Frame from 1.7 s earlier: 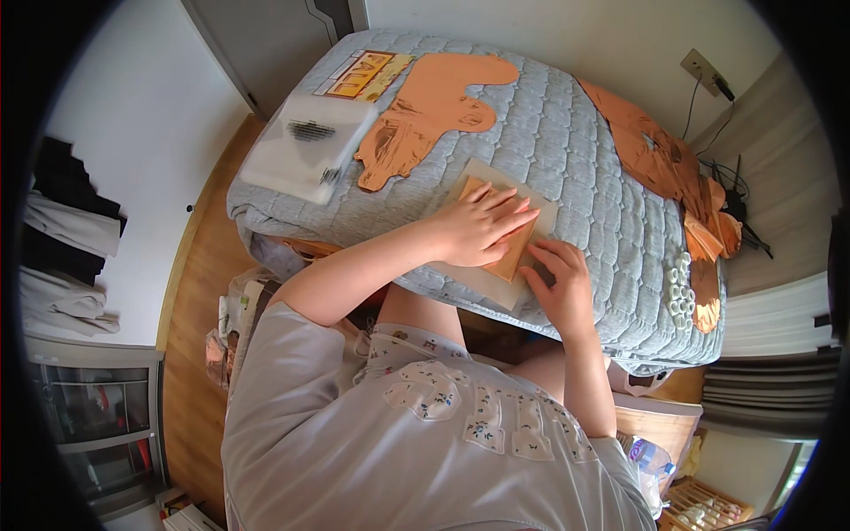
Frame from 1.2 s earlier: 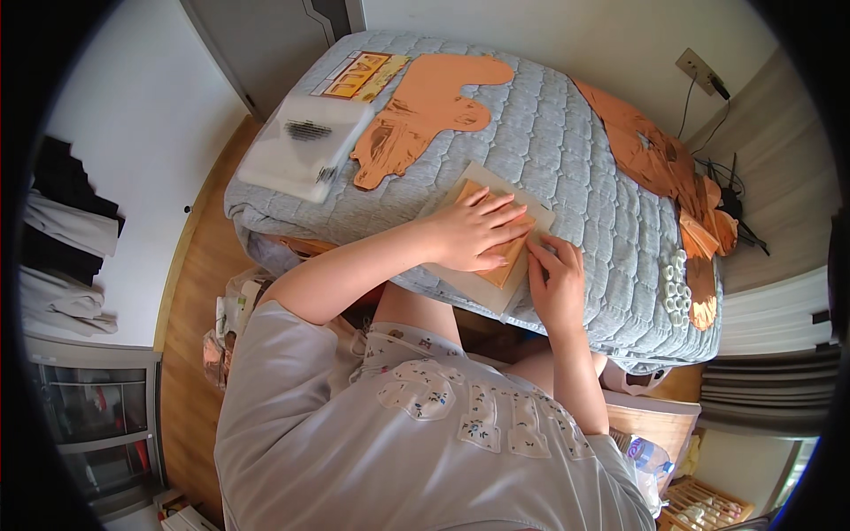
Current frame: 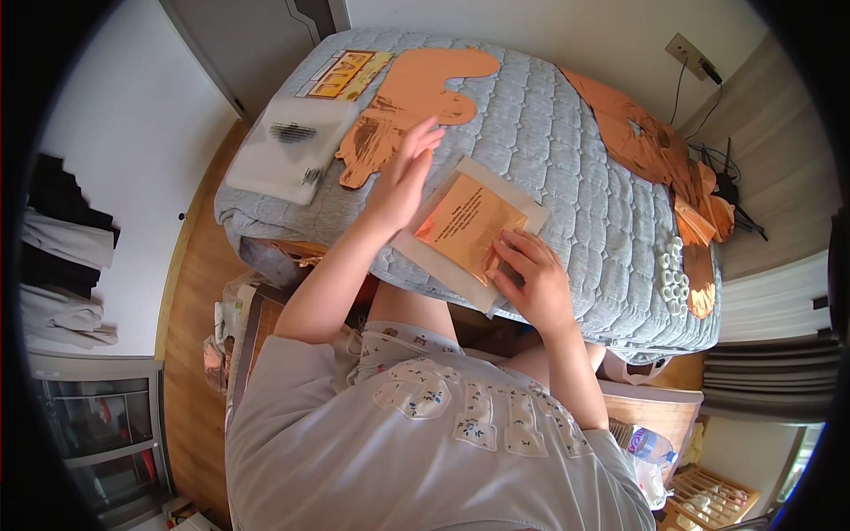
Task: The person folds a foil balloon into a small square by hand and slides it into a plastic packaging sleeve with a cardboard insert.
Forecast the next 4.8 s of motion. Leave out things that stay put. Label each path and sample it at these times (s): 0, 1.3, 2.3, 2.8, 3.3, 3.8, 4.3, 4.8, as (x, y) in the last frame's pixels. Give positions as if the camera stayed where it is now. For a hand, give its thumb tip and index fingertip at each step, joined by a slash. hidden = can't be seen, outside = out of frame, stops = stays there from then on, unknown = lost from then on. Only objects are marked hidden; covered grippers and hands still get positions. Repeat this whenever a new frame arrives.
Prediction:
plastic sleeve with folded copper balloon: (470, 231) (476, 234) (478, 226) (478, 225) (483, 220) (513, 219) (587, 211) (587, 211)
left hand: (437, 160)/(434, 122) (468, 256)/(487, 219) (467, 253)/(490, 221) (462, 235)/(472, 179) (467, 215)/(481, 165) (475, 237)/(498, 203) (512, 226)/(544, 205) (546, 225)/(577, 211)
right hand: (497, 274)/(500, 246) (515, 284)/(519, 265) (510, 287)/(514, 256) (498, 296)/(502, 257) (490, 294)/(500, 251) (488, 295)/(500, 258) (711, 274)/(715, 274) (714, 270)/(716, 273)

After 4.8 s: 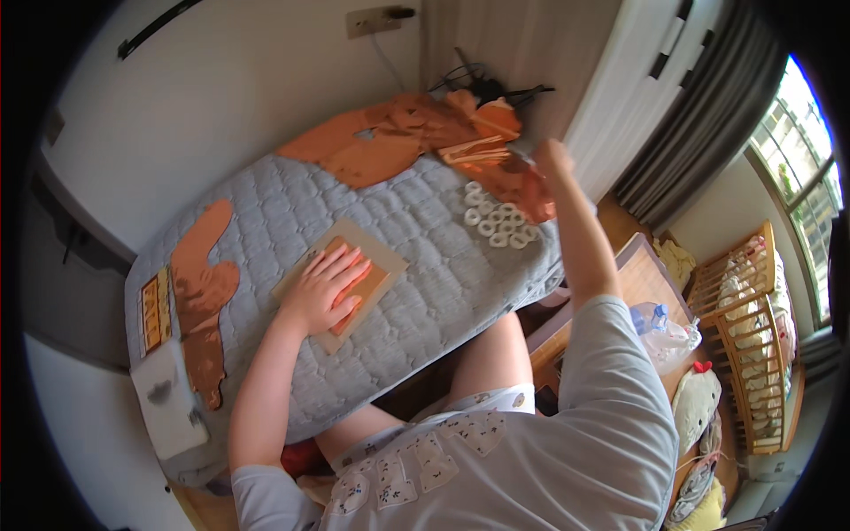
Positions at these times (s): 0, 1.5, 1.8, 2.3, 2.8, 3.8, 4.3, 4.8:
plastic sleeve with folded copper balloon: (343, 283) (343, 283) (324, 288) stops
thin clear plastic straw: hidden (411, 274) (396, 268) (380, 267) (371, 263) hidden hidden hidden
right hand: (536, 156)/(540, 155) (427, 274)/(431, 269) (408, 272)/(412, 265) (401, 276)/(402, 268) (391, 285)/(391, 263) (384, 309)/(379, 285) (380, 334)/(381, 325) (384, 337)/(385, 334)

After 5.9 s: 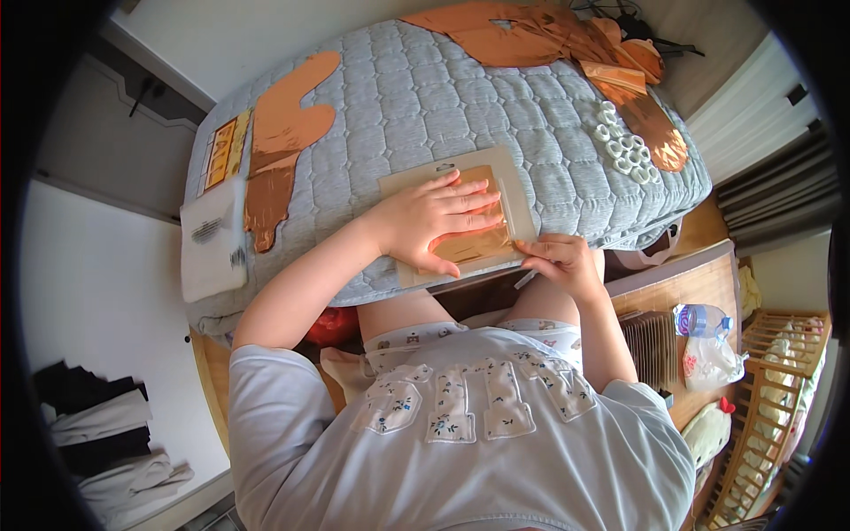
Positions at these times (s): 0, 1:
plastic sleeve with folded copper balloon: (458, 216) (457, 235)
thin clear plastic straw: (510, 210) (513, 228)
left hand: (454, 274)/(496, 222) (430, 309)/(418, 293)
right hand: (525, 263)/(517, 242) (527, 278)/(524, 268)

